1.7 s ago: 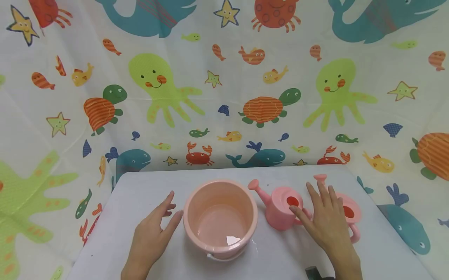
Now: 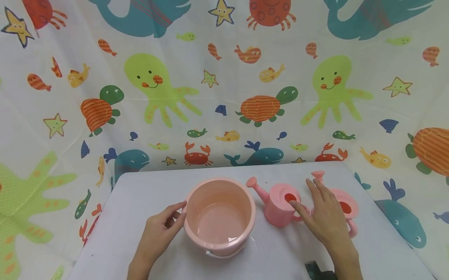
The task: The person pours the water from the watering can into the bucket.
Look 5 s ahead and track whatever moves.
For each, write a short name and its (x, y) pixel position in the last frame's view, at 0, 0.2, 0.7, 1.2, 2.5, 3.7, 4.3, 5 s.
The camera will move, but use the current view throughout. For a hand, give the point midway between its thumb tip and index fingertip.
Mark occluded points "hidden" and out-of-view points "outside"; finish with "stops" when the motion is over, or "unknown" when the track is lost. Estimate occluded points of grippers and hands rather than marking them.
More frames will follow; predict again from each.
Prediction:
right hand: (297, 193) (296, 193) (297, 195) (297, 198) (296, 209) (298, 211) stops

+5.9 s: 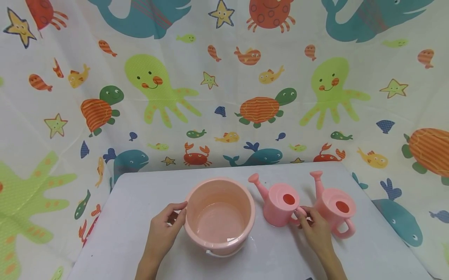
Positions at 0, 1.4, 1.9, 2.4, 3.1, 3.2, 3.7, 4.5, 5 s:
pink plastic watering can: (281, 205) (282, 205) (288, 203) (291, 198) (287, 192) (286, 192) (283, 191) (283, 198) (282, 201)
right hand: (294, 212) (295, 212) (303, 209) (308, 203) (307, 196) (307, 195) (304, 193) (303, 196) (301, 198)

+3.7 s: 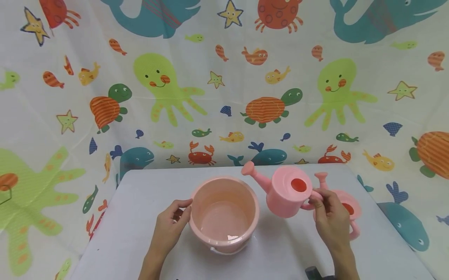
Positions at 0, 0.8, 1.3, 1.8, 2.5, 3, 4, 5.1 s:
pink plastic watering can: (288, 191) (288, 198) (286, 200) (286, 201) (285, 200) (285, 198) stops
right hand: (309, 193) (308, 197) (306, 198) (305, 199) (304, 198) (303, 195) (302, 193) (300, 192)

